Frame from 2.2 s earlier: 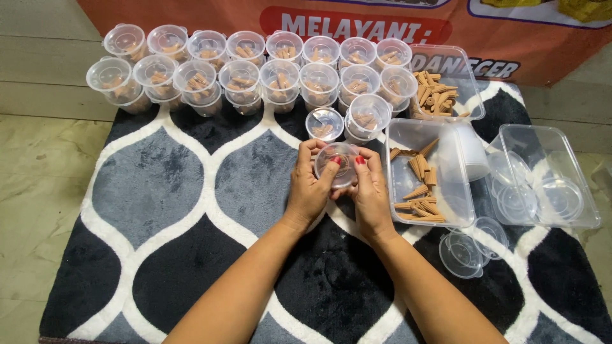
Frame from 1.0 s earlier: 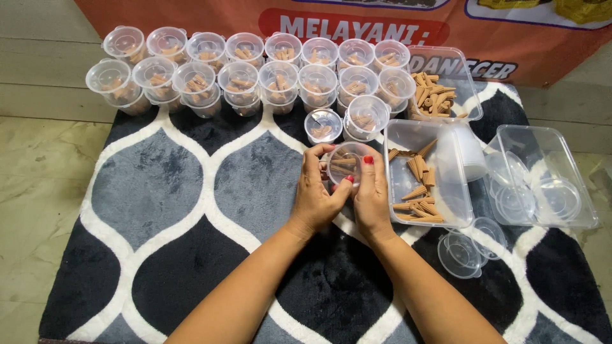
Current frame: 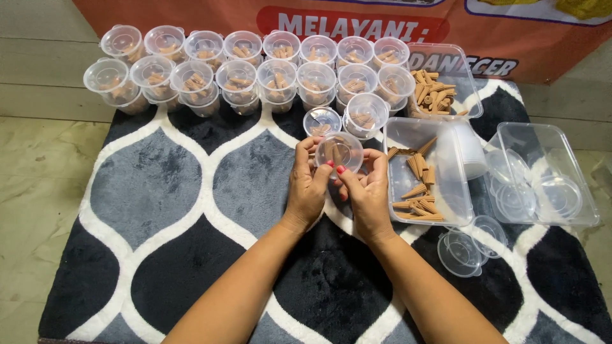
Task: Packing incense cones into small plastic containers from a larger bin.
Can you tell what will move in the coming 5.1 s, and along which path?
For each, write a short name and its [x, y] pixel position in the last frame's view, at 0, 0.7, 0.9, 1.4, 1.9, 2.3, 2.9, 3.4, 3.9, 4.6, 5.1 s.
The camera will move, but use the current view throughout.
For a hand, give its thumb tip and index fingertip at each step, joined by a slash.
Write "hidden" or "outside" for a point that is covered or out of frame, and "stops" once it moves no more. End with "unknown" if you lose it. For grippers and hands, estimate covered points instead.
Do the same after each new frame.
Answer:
small clear lidded cup of incense cones: [338, 156] [291, 148] [282, 137] [278, 135] [281, 123] stops
small clear plastic cup: hidden hidden hidden hidden hidden hidden hidden [476, 172] [446, 190] [346, 168] [347, 167]
left hand: [328, 164]/[322, 142] [281, 144]/[279, 139] [275, 138]/[262, 129] [260, 154]/[259, 150] [261, 152]/[259, 141] [266, 153]/[263, 143] [270, 156]/[273, 142] [268, 153]/[276, 143] [391, 243]/[358, 175] [361, 187]/[335, 142] [361, 189]/[336, 142]
right hand: [341, 167]/[357, 153] [329, 173]/[334, 160] [329, 173]/[334, 162] [328, 174]/[332, 163] [328, 177]/[330, 172] [381, 178]/[380, 174] [481, 165]/[484, 160] [488, 175]/[474, 173] [460, 177]/[458, 170] [406, 161]/[399, 168] [413, 169]/[414, 178]

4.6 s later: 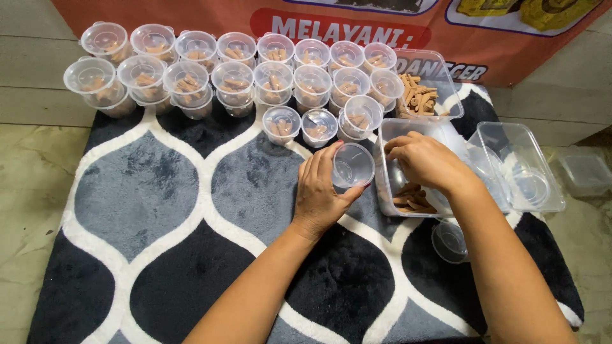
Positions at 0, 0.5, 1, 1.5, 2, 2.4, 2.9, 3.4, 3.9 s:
small clear plastic cup: [351, 166] [351, 166] [357, 172] [355, 172] [356, 171] [356, 169] [356, 169] [359, 175] [361, 175]
left hand: [364, 184]/[341, 142] [364, 186]/[341, 142] [372, 192]/[352, 147] [367, 188]/[353, 148] [369, 189]/[351, 146] [368, 188]/[347, 147] [367, 189]/[347, 145] [371, 198]/[353, 156] [370, 193]/[354, 153]
right hand: [400, 159]/[393, 166] [406, 166]/[408, 175] [380, 178]/[372, 191] [357, 182]/[362, 193] [378, 177]/[376, 193] [442, 199]/[429, 216] [421, 199]/[416, 214] [416, 201]/[413, 210] [414, 184]/[407, 182]

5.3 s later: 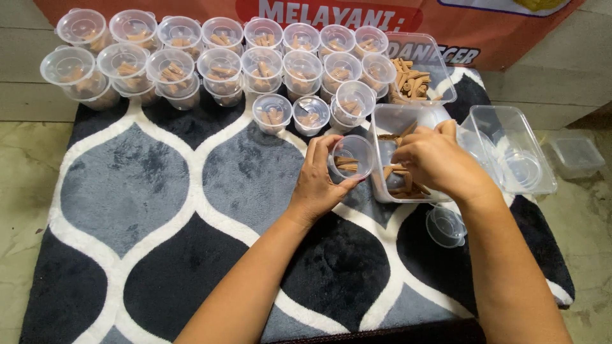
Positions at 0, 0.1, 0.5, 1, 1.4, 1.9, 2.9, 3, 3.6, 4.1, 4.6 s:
brown incense cone: hidden hidden hidden [362, 151] [343, 154] [342, 156] [346, 154] [346, 154] hidden hidden hidden
brown incense cone: hidden hidden hidden hidden hidden hidden [389, 164] [390, 160] [343, 156] [343, 155] [349, 162]
right hand: [406, 165]/[403, 170] [398, 171]/[396, 173] [397, 170]/[398, 171] [370, 155]/[372, 153] [359, 158]/[362, 168] [350, 153]/[356, 166] [400, 169]/[402, 166] [400, 165]/[401, 164] [359, 159]/[367, 166] [352, 157]/[363, 171] [396, 178]/[403, 177]

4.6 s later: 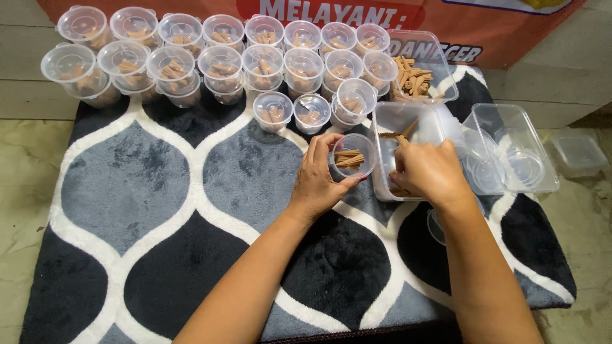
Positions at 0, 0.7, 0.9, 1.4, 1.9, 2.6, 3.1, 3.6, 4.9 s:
small clear plastic cup: [353, 157] [353, 158] [349, 159] [349, 159] [350, 155] [346, 151] [302, 135] [310, 136] [309, 147]
round clear plastic lid: [468, 207] [468, 207] [468, 207] [468, 207] [467, 209] [511, 188] [300, 124] [311, 121] [311, 140]
brown incense cone: hidden [376, 152] [346, 162] [346, 159] [348, 160] [344, 155] hidden hidden hidden
left hand: [363, 178]/[342, 138] [365, 179]/[343, 137] [365, 177]/[342, 138] [365, 177]/[343, 139] [362, 175]/[339, 137] [360, 169]/[333, 133] [313, 142]/[278, 120] [317, 148]/[290, 125] [303, 127]/[296, 128]
right hand: [398, 177]/[404, 176] [381, 159]/[388, 155] [359, 154]/[364, 161] [356, 150]/[360, 160] [462, 237]/[480, 243] [509, 216]/[508, 215] [310, 147]/[313, 155] [311, 150]/[309, 145] [329, 146]/[323, 132]

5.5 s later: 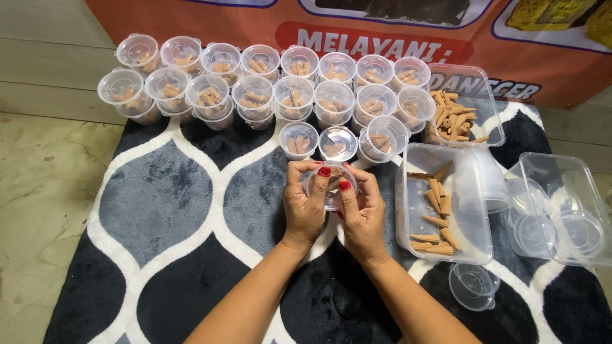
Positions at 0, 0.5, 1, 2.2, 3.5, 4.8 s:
small clear plastic cup: [330, 187] [334, 187] [343, 179] [343, 197] [343, 184] [342, 193]
round clear plastic lid: [330, 185] [334, 185] [343, 176] [343, 195] [343, 182] [342, 192]
left hand: [328, 168]/[321, 170] [328, 169]/[322, 171] [331, 177]/[319, 167] [329, 180]/[339, 170] [332, 180]/[327, 165] [318, 180]/[328, 158]
right hand: [346, 181]/[345, 165] [347, 181]/[345, 167] [362, 178]/[361, 172] [373, 185]/[348, 172] [351, 180]/[361, 173] [372, 184]/[351, 164]

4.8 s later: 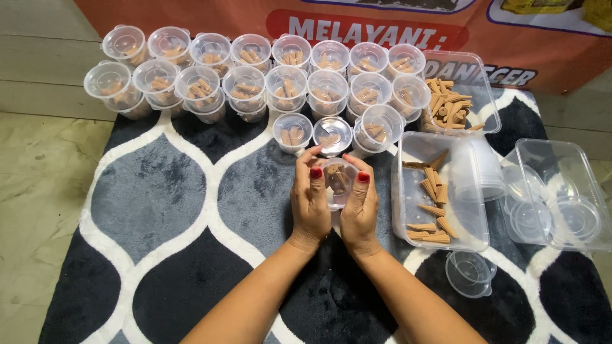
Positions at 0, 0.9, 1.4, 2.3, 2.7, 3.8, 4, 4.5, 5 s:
small clear plastic cup: [337, 184] [338, 169] [339, 167] [345, 166] [340, 171] [336, 163] [335, 161] [342, 165] [340, 162]
round clear plastic lid: [337, 183] [338, 166] [339, 164] [345, 163] [340, 169] [336, 161] [335, 159] [342, 164] [340, 160]
left hand: [312, 171]/[321, 149] [322, 170]/[317, 157] [327, 178]/[316, 160] [330, 176]/[318, 159] [327, 174]/[317, 152] [331, 172]/[315, 151] [329, 169]/[315, 149] [330, 176]/[313, 156] [337, 177]/[319, 154]
right hand: [367, 174]/[345, 155] [352, 169]/[360, 162] [348, 171]/[358, 158] [354, 165]/[359, 159] [348, 167]/[356, 161] [346, 159]/[342, 140] [339, 160]/[339, 139] [347, 162]/[354, 151] [353, 159]/[356, 153]

